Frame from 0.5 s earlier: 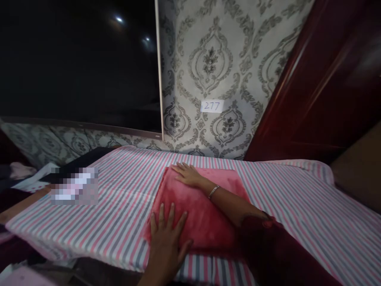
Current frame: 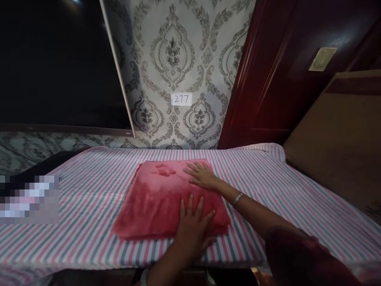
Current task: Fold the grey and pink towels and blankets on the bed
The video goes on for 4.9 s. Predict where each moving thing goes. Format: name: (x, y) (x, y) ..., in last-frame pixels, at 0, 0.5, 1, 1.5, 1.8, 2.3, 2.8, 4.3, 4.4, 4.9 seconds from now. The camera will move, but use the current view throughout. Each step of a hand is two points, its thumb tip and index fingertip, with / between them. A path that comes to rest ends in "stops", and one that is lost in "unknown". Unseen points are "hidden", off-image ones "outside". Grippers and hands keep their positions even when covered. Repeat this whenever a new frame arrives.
folded pink plush towel: (171, 197) (171, 197) (171, 197) (171, 197) (174, 198) (167, 197) (198, 148) (169, 204) (170, 205) (174, 202)
left hand: (213, 238)/(216, 210) (209, 240)/(214, 212) (184, 213)/(185, 198) (166, 215)/(163, 197) (189, 241)/(194, 214) (204, 185)/(203, 176) (168, 85)/(166, 85) unknown
right hand: (189, 180)/(184, 170) (189, 168)/(187, 161) (200, 200)/(197, 185) (205, 207)/(202, 192) (219, 228)/(211, 205) (224, 210)/(228, 191) (216, 198)/(190, 196) (193, 177)/(197, 164) (188, 176)/(191, 163) (183, 175)/(185, 168)

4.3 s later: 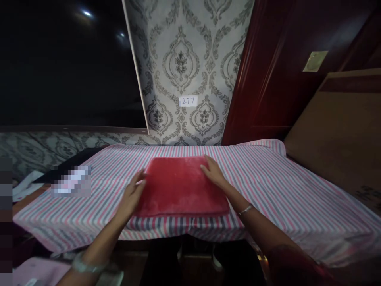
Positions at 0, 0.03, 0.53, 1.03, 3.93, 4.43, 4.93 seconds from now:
folded pink plush towel: (180, 186) (181, 186) (184, 183) (184, 183) (195, 190) (191, 189) (178, 183)
right hand: (199, 165)/(202, 155) (195, 165)/(197, 155) (190, 166)/(192, 161) (199, 168)/(201, 162) unknown

